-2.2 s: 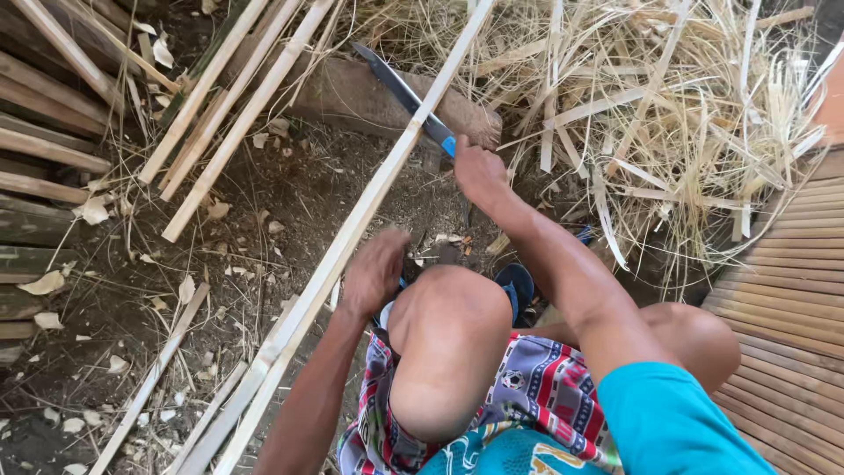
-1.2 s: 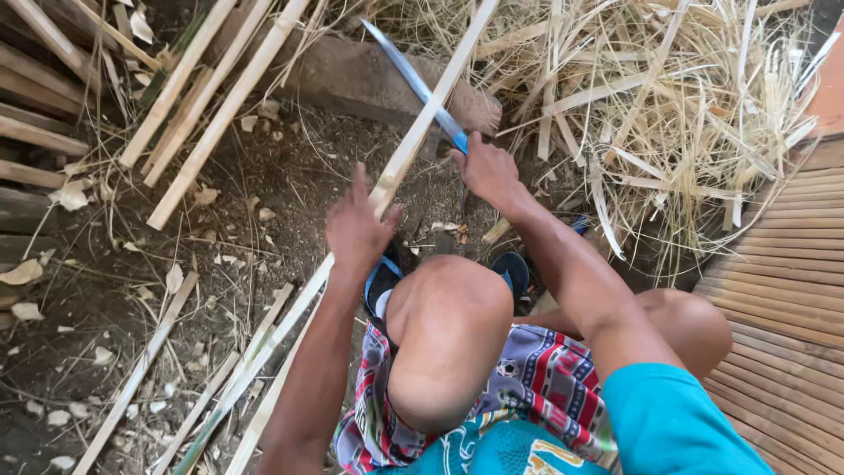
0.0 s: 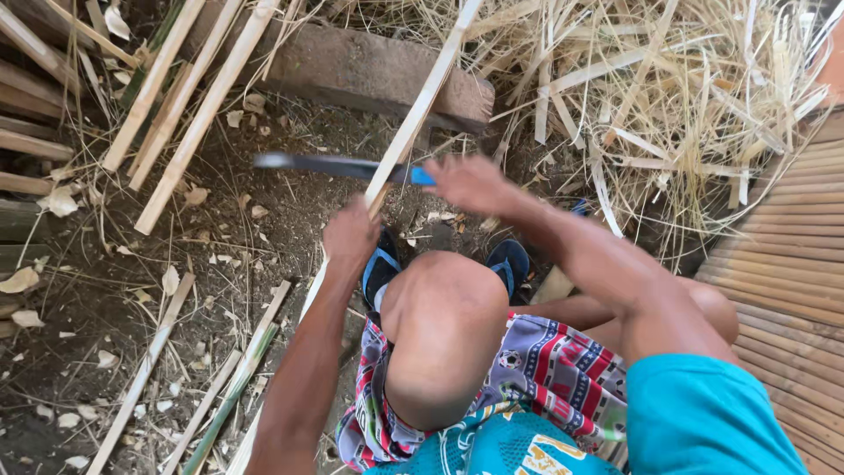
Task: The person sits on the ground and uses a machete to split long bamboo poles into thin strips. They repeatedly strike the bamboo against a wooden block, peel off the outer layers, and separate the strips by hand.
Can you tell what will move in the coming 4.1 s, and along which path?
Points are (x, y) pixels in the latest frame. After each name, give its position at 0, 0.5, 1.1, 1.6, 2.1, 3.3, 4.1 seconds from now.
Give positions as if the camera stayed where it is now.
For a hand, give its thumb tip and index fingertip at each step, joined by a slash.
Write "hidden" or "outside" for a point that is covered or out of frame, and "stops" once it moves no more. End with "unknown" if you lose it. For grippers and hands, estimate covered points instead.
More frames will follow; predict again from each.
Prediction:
machete with blue handle: (351, 168) (433, 63) (382, 119) (421, 84) (433, 72) (442, 71) (434, 72)
long bamboo slat: (373, 198) (366, 210) (365, 218) (390, 169) (385, 188) (399, 170) (389, 191)
left hand: (379, 218)/(361, 210) (358, 252)/(340, 246) (349, 266)/(330, 260) (380, 231)/(345, 200) (362, 260)/(342, 257) (404, 199)/(384, 190) (353, 275)/(331, 266)
right hand: (428, 186)/(446, 181) (469, 126)/(486, 116) (436, 172)/(452, 164) (464, 144)/(478, 130) (474, 133)/(482, 130) (468, 136)/(490, 129) (482, 124)/(498, 112)

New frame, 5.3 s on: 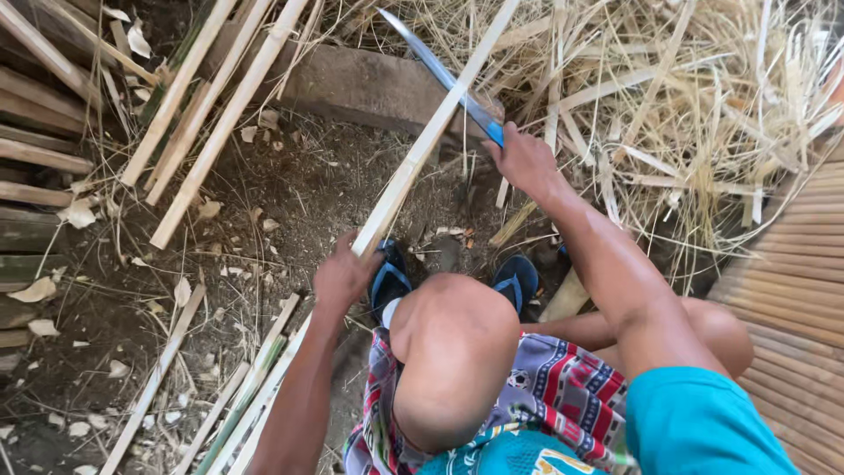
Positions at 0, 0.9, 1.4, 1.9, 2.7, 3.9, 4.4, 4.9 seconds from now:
machete with blue handle: (446, 79) (447, 74) (455, 77) (404, 92) (430, 90) (449, 77) (427, 86) (447, 77)
long bamboo slat: (389, 205) (409, 169) (436, 147) (418, 146) (430, 149) (413, 167) (431, 155) (418, 160)
left hand: (379, 257)/(347, 235) (376, 235)/(355, 198) (408, 191)/(410, 211) (362, 241)/(363, 263) (361, 256)/(361, 274) (351, 271)/(350, 279) (410, 185)/(411, 201) (357, 218)/(362, 235)
right hand: (486, 143)/(510, 140) (492, 137)/(515, 134) (491, 147)/(512, 151) (453, 151)/(469, 156) (455, 159)/(478, 158) (489, 142)/(509, 141) (468, 158)/(486, 159) (485, 134)/(503, 141)

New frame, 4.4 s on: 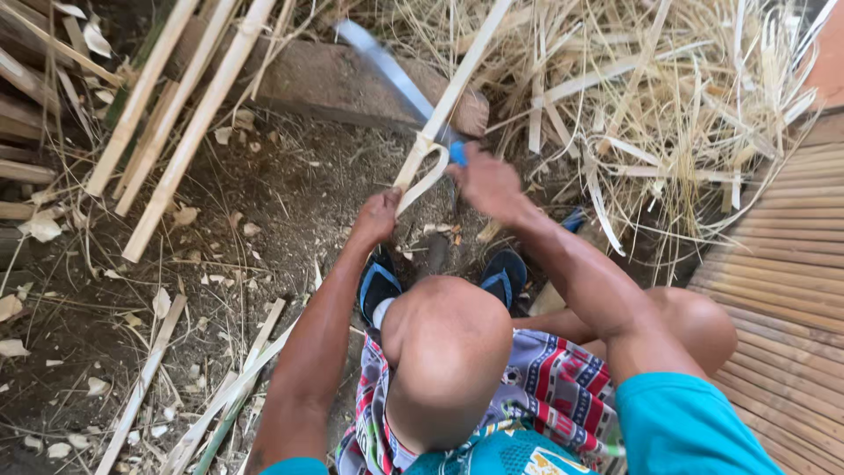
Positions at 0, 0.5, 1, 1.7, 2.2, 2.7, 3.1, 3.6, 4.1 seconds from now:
machete with blue handle: (406, 90) (427, 79) (432, 64) (428, 87) (452, 60) (453, 69) (376, 133) (490, 44) (498, 43)
long bamboo slat: (415, 158) (401, 163) (400, 167) (403, 171) (409, 170) (419, 161) (405, 165) (414, 176) (414, 156)
thin flexible bamboo peel: hidden (385, 141) (360, 181) (376, 236) (352, 271) hidden hidden hidden hidden
left hand: (395, 190)/(397, 205) (342, 226)/(349, 241) (332, 287)/(335, 277) (364, 244)/(362, 244) (325, 264)/(341, 265) (405, 196)/(403, 200) (381, 215)/(381, 225) (386, 244)/(385, 257) (406, 178)/(405, 192)
right hand: (452, 163)/(470, 162) (468, 137)/(487, 142) (476, 142)/(492, 143) (484, 137)/(509, 133) (497, 127)/(521, 123) (486, 136)/(508, 138) (469, 148)/(485, 146) (499, 81)/(508, 95) (512, 92)/(518, 93)

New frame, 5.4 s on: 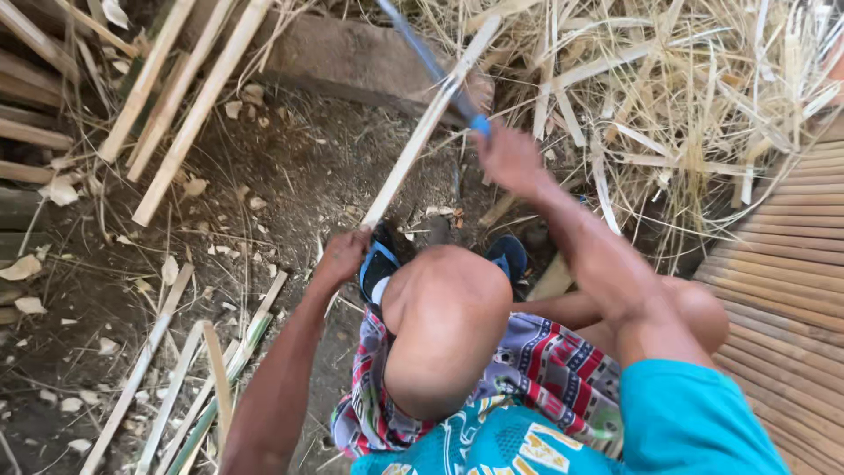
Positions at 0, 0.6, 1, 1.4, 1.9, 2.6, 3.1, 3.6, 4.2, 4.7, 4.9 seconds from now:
machete with blue handle: (435, 69) (428, 71) (369, 176) (365, 191) (501, 126) (501, 148) (522, 120) (464, 110) (473, 150) (449, 124) (444, 123)
long bamboo slat: (389, 191) (376, 183) (389, 190) (375, 198) (328, 165) (288, 217) stops
thin flexible bamboo peel: hidden hidden hidden hidden (334, 91) (435, 158) (408, 163) (393, 167) (430, 200) (338, 254) (342, 239)
left hand: (364, 228)/(364, 253) (352, 246)/(348, 250) (351, 237)/(351, 259) (345, 246)/(345, 266) (313, 189)/(300, 181) (404, 196)/(394, 176) (397, 189)/(396, 177) (389, 171)/(388, 159) (498, 70)/(496, 31) (336, 282)/(331, 255) (340, 247)/(337, 243)
right hand: (476, 149)/(491, 142) (450, 170)/(471, 163) (450, 170)/(468, 163) (448, 172)/(466, 172) (491, 171)/(500, 181) (497, 208)/(498, 220) (509, 196)/(502, 210) (479, 182)/(482, 193) (473, 196)/(475, 201) (464, 198)/(466, 204) (464, 201)/(465, 199)

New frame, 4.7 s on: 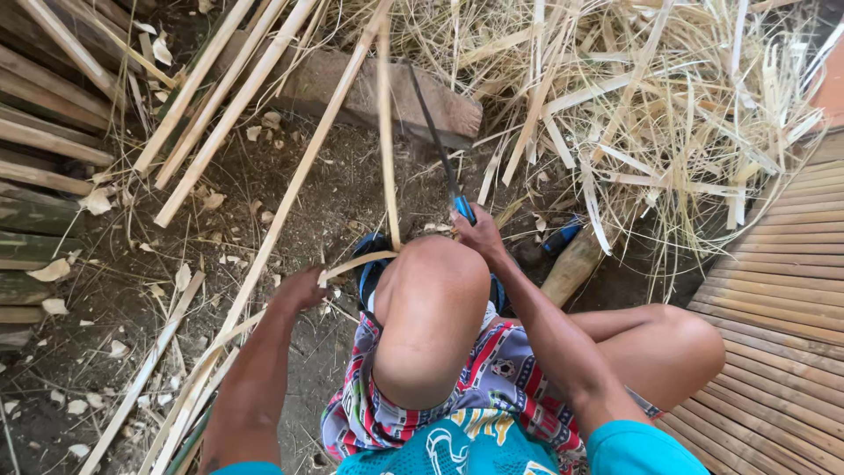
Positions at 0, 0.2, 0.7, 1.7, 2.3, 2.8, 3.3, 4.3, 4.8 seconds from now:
machete with blue handle: (439, 145) (435, 145) (414, 167) (516, 146) (464, 150) (442, 141) (534, 123) (481, 130) (531, 128)
thin flexible bamboo peel: (336, 269) (339, 254) (384, 163) (401, 157) (383, 126) (327, 158) (388, 166) (395, 135) (420, 149)
left hand: (333, 296)/(330, 270) (337, 261)/(336, 258) (378, 171)/(385, 171) (390, 164)/(387, 169) (374, 142)/(376, 135) (341, 181)/(319, 151) (383, 178)/(387, 170) (392, 146)/(383, 115) (403, 167)/(403, 173)
right hand: (453, 214)/(457, 219) (454, 217)/(456, 216) (450, 225)/(458, 236) (497, 216)/(499, 225) (469, 215)/(478, 223) (456, 216)/(464, 226) (499, 191)/(496, 195) (484, 199)/(480, 210) (496, 197)/(492, 208)

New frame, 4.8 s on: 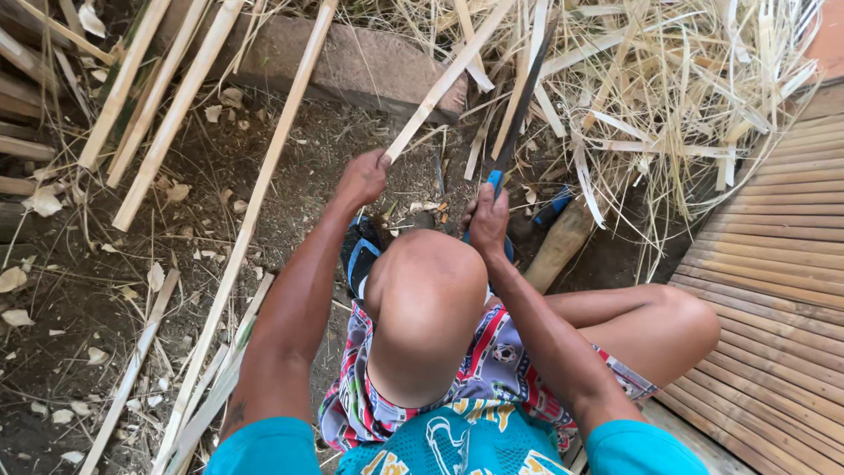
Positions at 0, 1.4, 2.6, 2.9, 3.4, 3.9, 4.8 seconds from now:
machete with blue handle: (521, 108) (431, 147) (416, 136) (414, 116) (415, 118) (425, 106) (412, 112)
long bamboo slat: (253, 214) (253, 214) (327, 138) (356, 124) (354, 115) (348, 124) (321, 127)
thin flexible bamboo peel: (402, 139) (612, 30) stops
left hand: (386, 156)/(386, 161) (346, 178)/(334, 151) (286, 233)/(267, 230) (334, 148)/(334, 150) (297, 247)/(284, 236) (317, 181)/(290, 155) (292, 218)/(277, 217)
right hand: (486, 184)/(482, 196) (446, 201)/(454, 198) (422, 189)/(432, 189) (432, 189)/(444, 188) (433, 189)/(443, 189) (442, 189)/(456, 191) (431, 190)/(443, 189)

